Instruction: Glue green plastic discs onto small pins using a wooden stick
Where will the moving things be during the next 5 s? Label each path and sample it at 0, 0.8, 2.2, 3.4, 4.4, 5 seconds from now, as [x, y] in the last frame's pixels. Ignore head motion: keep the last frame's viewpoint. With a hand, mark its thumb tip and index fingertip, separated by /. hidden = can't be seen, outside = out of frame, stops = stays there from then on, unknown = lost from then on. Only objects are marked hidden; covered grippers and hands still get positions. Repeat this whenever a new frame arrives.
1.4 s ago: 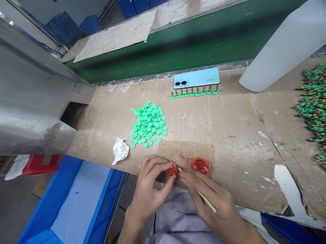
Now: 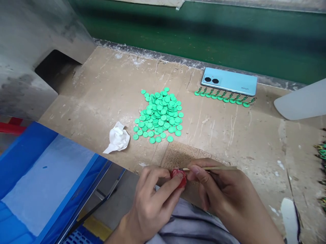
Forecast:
thin wooden stick with dark tip: [208, 168] [204, 163] [187, 152] [187, 147] [189, 154] [193, 150]
right hand: [193, 166]/[195, 193] [189, 163]/[192, 186] [178, 152]/[184, 172] [177, 149]/[182, 167] [178, 156]/[181, 174] [182, 149]/[184, 167]

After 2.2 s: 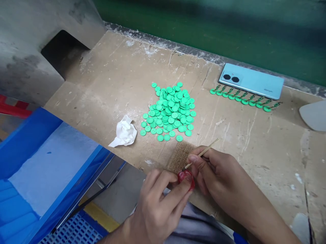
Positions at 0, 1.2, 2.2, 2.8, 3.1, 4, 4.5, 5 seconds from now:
thin wooden stick with dark tip: [200, 155] [200, 150] [202, 157] [207, 154] [259, 156] [294, 216] [265, 200] [262, 207]
small red cap: [186, 180] [186, 179] [187, 180] [187, 180] [189, 180] [198, 173] stops
left hand: [185, 186]/[193, 177] [185, 186]/[193, 178] [185, 186]/[193, 178] [184, 187]/[193, 178] [183, 185]/[194, 178] [195, 192]/[210, 195] [197, 196]/[212, 197] [200, 198]/[212, 195]
right hand: [190, 154]/[194, 175] [189, 150]/[192, 169] [190, 158]/[191, 176] [196, 151]/[196, 170] [244, 150]/[234, 169] [281, 209]/[266, 197] [257, 197]/[250, 186] [258, 204]/[248, 191]

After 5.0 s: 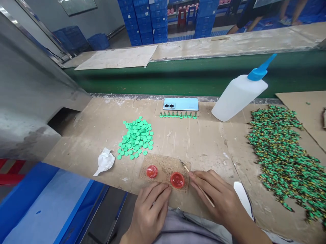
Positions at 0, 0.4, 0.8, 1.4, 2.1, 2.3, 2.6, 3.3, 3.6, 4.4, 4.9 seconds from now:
thin wooden stick with dark tip: [197, 184] [201, 183] [206, 183] [209, 179] [215, 177] [218, 180] [211, 174] [207, 179] [209, 181] [209, 182] [222, 190]
left hand: [164, 195]/[172, 190] [164, 195]/[172, 189] [164, 196]/[172, 189] [161, 197]/[170, 191] [160, 197]/[170, 192] [160, 196]/[170, 191] [159, 197]/[170, 192] [159, 197]/[170, 191] [163, 199]/[172, 189] [163, 201]/[172, 191] [166, 202]/[174, 189]
right hand: [196, 183]/[186, 176] [198, 183]/[192, 179] [206, 184]/[198, 179] [209, 181]/[200, 172] [220, 183]/[215, 179] [223, 183]/[221, 187] [211, 177]/[210, 177] [212, 183]/[209, 185] [212, 185]/[209, 188] [211, 186]/[206, 184] [226, 195]/[219, 192]

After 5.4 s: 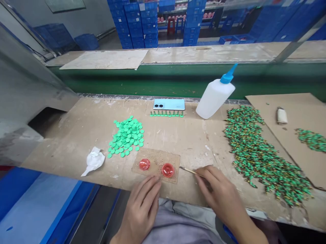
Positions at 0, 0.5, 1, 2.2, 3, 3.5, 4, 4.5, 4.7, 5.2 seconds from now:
thin wooden stick with dark tip: [196, 174] [191, 173] [191, 172] [211, 182] [192, 177] [189, 175] [190, 177] [192, 183] stops
left hand: [149, 197]/[158, 187] [176, 175]/[180, 168] [175, 173]/[176, 165] [174, 172]/[178, 167] [123, 185]/[124, 176] [133, 178]/[131, 166] [153, 198]/[160, 188] [171, 198]/[175, 185] stops
right hand: [195, 178]/[191, 178] [194, 175]/[191, 176] [194, 175]/[191, 176] [216, 186]/[211, 184] [198, 188]/[192, 180] [191, 182]/[189, 177] [192, 182]/[190, 179] [194, 186]/[191, 184] [194, 188]/[191, 186] [195, 188]/[191, 187]

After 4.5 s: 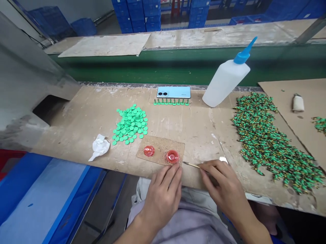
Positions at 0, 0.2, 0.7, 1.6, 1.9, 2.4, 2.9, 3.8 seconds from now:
right hand: [202, 171]/[199, 169] [202, 173]/[198, 171] [203, 173]/[198, 172] [207, 174]/[201, 173] [209, 176]/[203, 174] [204, 173]/[199, 174] [204, 173]/[200, 175] [203, 173]/[201, 176]

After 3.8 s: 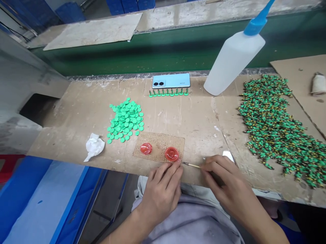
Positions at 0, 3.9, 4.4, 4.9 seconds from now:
thin wooden stick with dark tip: [201, 167] hidden hidden [172, 213]
crumpled white tissue: [95, 146] [103, 183] [116, 197] [92, 152]
left hand: [176, 179]/[183, 168] [102, 181]/[105, 171] [127, 201]/[127, 184] [94, 152]/[93, 146]

